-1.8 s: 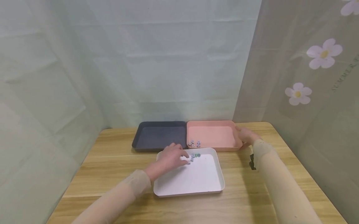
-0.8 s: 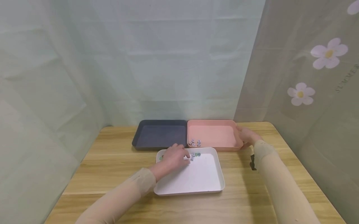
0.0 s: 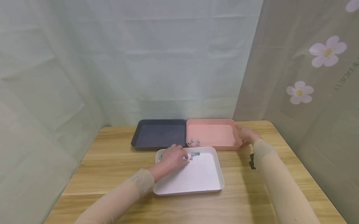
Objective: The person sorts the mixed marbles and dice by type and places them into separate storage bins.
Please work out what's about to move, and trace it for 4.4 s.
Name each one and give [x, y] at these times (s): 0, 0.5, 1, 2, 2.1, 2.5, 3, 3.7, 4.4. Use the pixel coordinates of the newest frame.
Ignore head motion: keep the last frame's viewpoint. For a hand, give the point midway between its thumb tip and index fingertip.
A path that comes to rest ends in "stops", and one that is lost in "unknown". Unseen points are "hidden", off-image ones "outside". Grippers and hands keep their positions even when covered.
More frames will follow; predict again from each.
small white die: [188, 161] [189, 161] [189, 161] [191, 148] [190, 145] [189, 137] [192, 129] [199, 123] [202, 130]
left hand: [182, 162] [181, 162] [182, 161] [184, 150] [183, 147] [182, 139] [185, 130] [193, 124] [196, 130]

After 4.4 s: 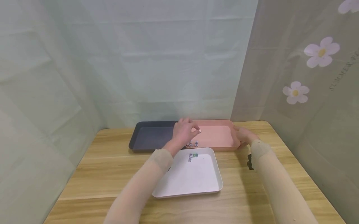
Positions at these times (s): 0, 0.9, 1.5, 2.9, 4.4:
small white die: [200, 131] [203, 146] hidden hidden hidden
left hand: [193, 131] [191, 135] [189, 132] [173, 135] [153, 158]

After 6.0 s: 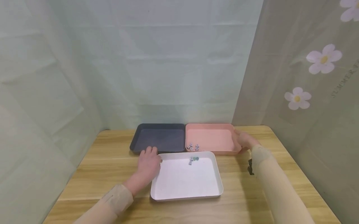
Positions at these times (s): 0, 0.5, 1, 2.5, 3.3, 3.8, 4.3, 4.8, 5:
green glass marble: hidden hidden [158, 162] [159, 140] [157, 131] [157, 129] [158, 137] [158, 142] [158, 142]
left hand: [152, 163] [151, 164] [152, 162] [151, 141] [150, 131] [150, 130] [151, 138] [152, 142] [152, 142]

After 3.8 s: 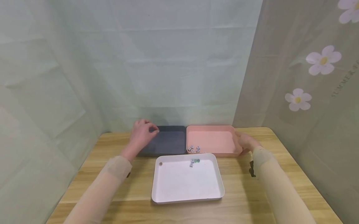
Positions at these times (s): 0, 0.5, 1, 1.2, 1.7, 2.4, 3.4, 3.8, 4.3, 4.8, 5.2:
green glass marble: [158, 131] [159, 139] [159, 144] [159, 144] [159, 147] [160, 150] stops
left hand: [151, 132] [152, 140] [153, 144] [153, 144] [153, 141] [153, 140] [156, 142] [155, 147] [154, 150] [155, 157] [156, 160]

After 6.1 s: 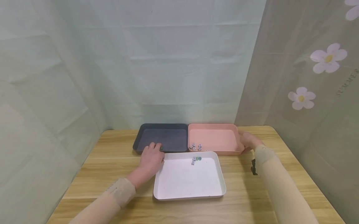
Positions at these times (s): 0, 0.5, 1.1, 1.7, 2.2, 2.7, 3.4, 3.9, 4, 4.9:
brownish glass marble: [163, 161] hidden hidden hidden [164, 163] [169, 159] [172, 155] [170, 151] [169, 150] [164, 137]
left hand: [156, 160] [155, 161] [154, 160] [154, 161] [155, 163] [161, 160] [165, 157] [162, 153] [161, 152] [157, 139]

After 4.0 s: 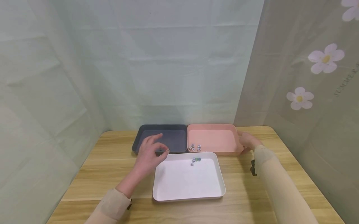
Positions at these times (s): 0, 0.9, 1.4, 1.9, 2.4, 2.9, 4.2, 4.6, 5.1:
brownish glass marble: [168, 151] [163, 138] [160, 133] [156, 138] [153, 142] hidden hidden hidden hidden
left hand: [160, 153] [156, 140] [153, 135] [148, 138] [146, 142] [145, 141] [156, 138] [162, 139] [170, 143]

